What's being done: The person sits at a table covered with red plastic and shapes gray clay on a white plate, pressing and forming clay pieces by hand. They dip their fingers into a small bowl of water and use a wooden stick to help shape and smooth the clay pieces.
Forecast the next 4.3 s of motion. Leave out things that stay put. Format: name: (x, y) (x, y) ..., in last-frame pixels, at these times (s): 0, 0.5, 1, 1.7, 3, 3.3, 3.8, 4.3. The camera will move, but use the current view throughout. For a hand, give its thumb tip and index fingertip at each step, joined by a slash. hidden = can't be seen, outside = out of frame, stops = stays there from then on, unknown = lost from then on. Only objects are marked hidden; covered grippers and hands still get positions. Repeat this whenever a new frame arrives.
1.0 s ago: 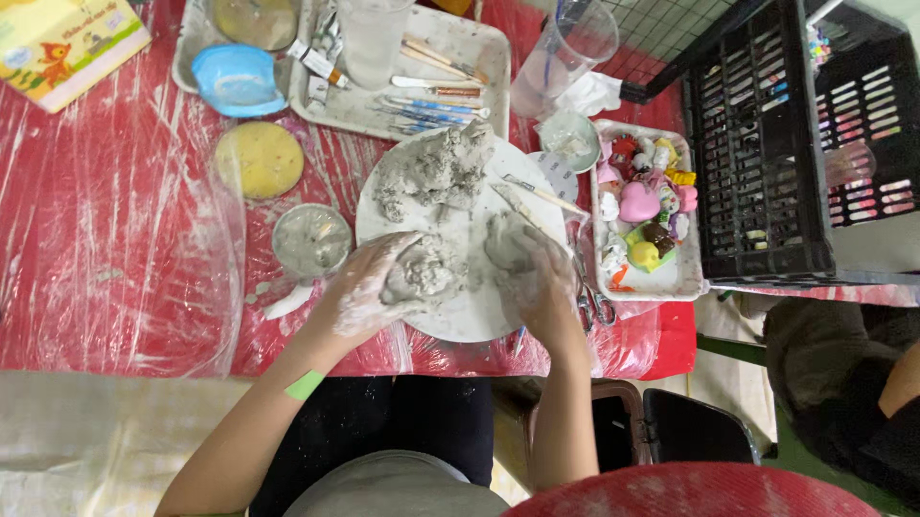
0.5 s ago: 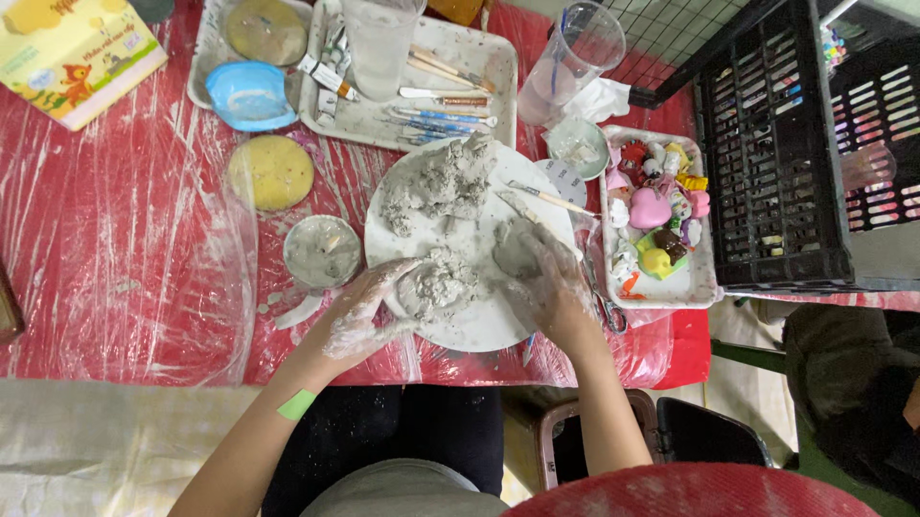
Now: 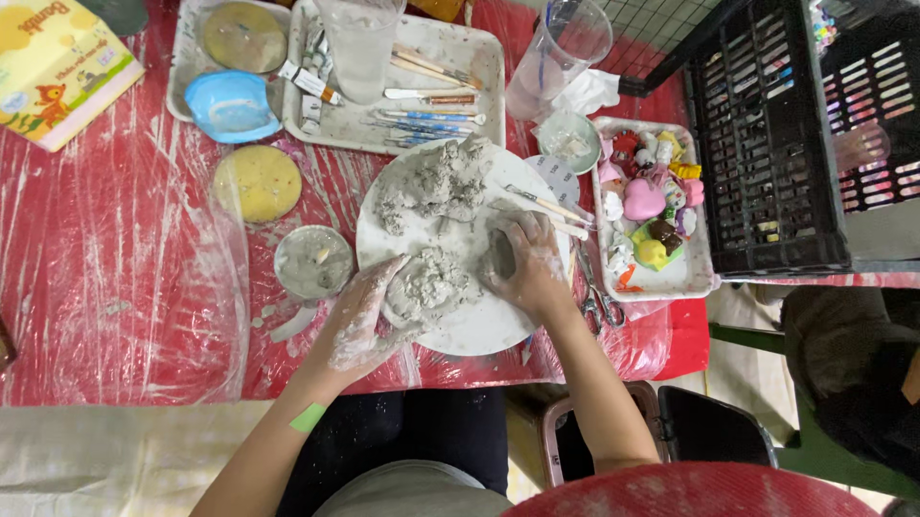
rough gray clay lump: (427, 284) (426, 286) (421, 287) (410, 268) stops
smooth round gray clay piece: (503, 254) (511, 266) (500, 271) (499, 271) (495, 285) (508, 271) (493, 279) (372, 283)
flat wooden sculpting knife: (546, 220) (546, 220) (546, 220) (544, 246) (531, 320) (576, 291) (531, 311) (513, 288)
left hand: (419, 328)/(399, 259) (416, 330)/(396, 261) (413, 330)/(394, 258) (497, 375)/(504, 329) (464, 334)/(474, 281) (471, 338)/(480, 278) (487, 309)/(488, 262) (395, 281)/(398, 263)
right hand: (477, 273)/(501, 220) (501, 274)/(509, 242) (475, 274)/(495, 248) (540, 269)/(543, 244) (514, 338)/(523, 330) (521, 304)/(537, 302) (517, 320)/(526, 305) (527, 312)/(530, 292)

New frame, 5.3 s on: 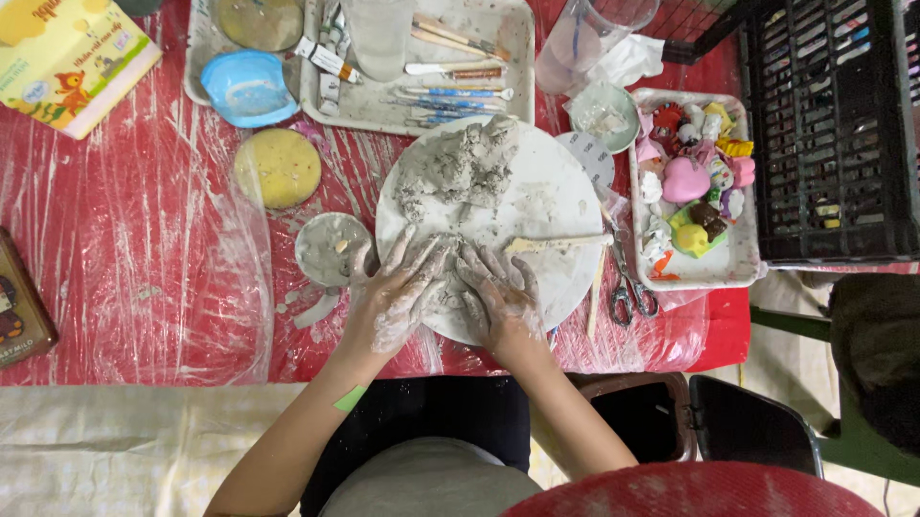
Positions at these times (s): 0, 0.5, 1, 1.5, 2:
rough gray clay lump: (446, 287) (451, 282) (459, 287) (470, 289) (462, 295)
left hand: (433, 290)/(445, 256) (468, 308)/(453, 234) (474, 325)/(453, 230) (480, 305)/(480, 255) (481, 316)/(479, 241)
right hand: (466, 299)/(461, 266) (473, 296)/(477, 249) (484, 272)/(489, 250) (529, 309)/(535, 257) (511, 282)/(509, 263)

